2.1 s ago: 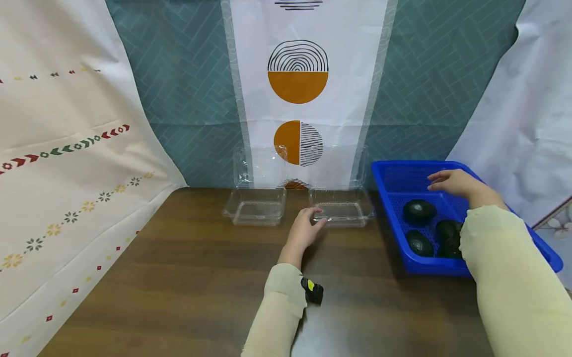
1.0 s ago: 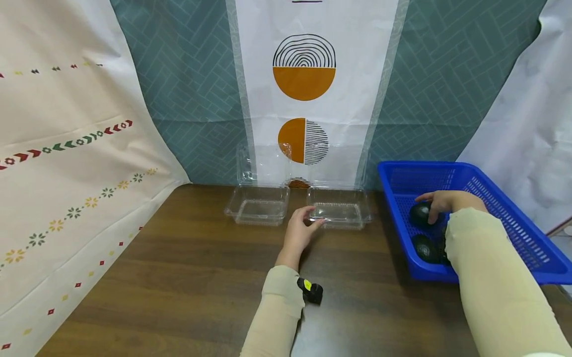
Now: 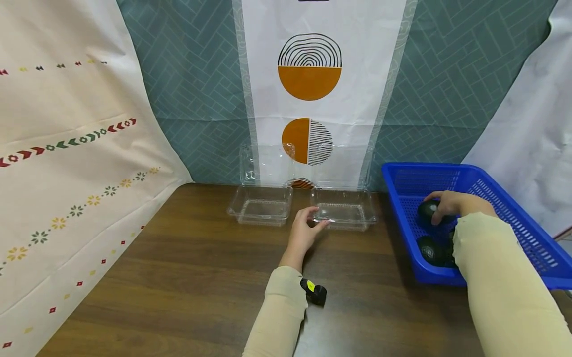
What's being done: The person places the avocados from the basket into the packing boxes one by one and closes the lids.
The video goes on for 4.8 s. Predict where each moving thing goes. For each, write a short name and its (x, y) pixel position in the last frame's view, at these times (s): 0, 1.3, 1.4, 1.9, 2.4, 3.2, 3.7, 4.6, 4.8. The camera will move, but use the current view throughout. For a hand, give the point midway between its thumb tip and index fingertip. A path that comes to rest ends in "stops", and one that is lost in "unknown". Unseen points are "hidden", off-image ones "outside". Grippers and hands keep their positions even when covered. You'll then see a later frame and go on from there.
dark green avocado: (432, 212) (435, 188) (433, 185) (425, 177) (415, 172) (402, 167) (393, 168) (384, 167) (381, 168)
right hand: (428, 214) (427, 189) (425, 187) (417, 178) (408, 172) (396, 169) (387, 169) (379, 169) (377, 169)

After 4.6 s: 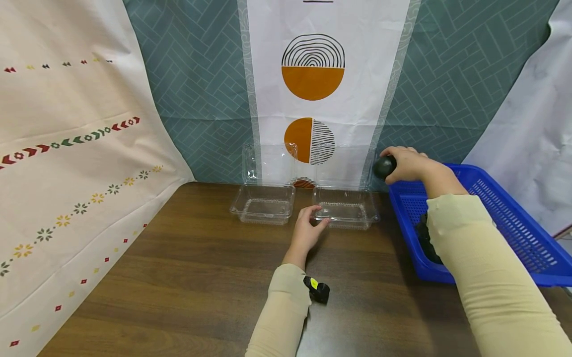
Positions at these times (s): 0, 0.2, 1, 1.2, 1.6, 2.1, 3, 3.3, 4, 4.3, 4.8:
dark green avocado: (386, 167) (383, 168) (373, 175) (372, 176) (368, 180) (363, 185) (360, 193) (358, 198) (355, 205) stops
right hand: (381, 168) (379, 168) (370, 176) (369, 177) (365, 181) (362, 186) (356, 194) (353, 197) (351, 205) stops

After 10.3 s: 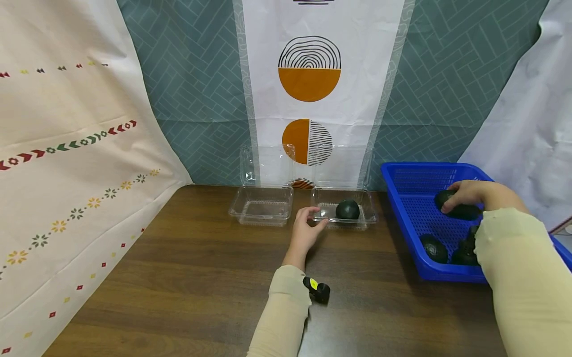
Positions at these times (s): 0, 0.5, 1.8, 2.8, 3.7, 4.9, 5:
dark green avocado: hidden (441, 192) (387, 173) (364, 176) (354, 179) (332, 193) (331, 195)

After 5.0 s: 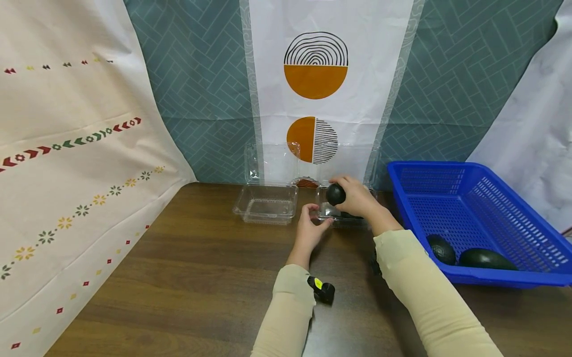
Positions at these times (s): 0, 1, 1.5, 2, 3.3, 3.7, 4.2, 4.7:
dark green avocado: (336, 194) (332, 202) (332, 202) (331, 205) stops
right hand: (330, 194) (328, 202) (326, 202) (325, 202) (363, 178) (375, 182) (375, 182) (376, 177)

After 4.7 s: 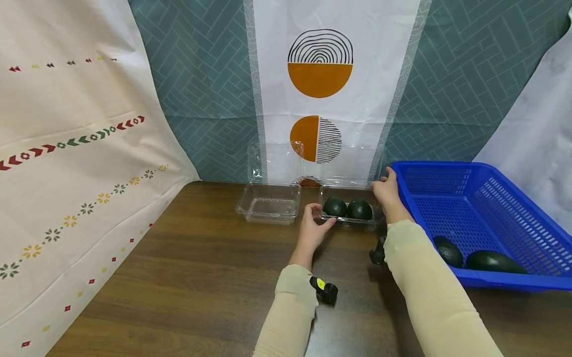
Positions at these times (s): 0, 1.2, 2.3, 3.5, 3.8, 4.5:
right hand: (381, 176) (387, 195) (382, 216) (382, 221) (382, 220) (378, 201)

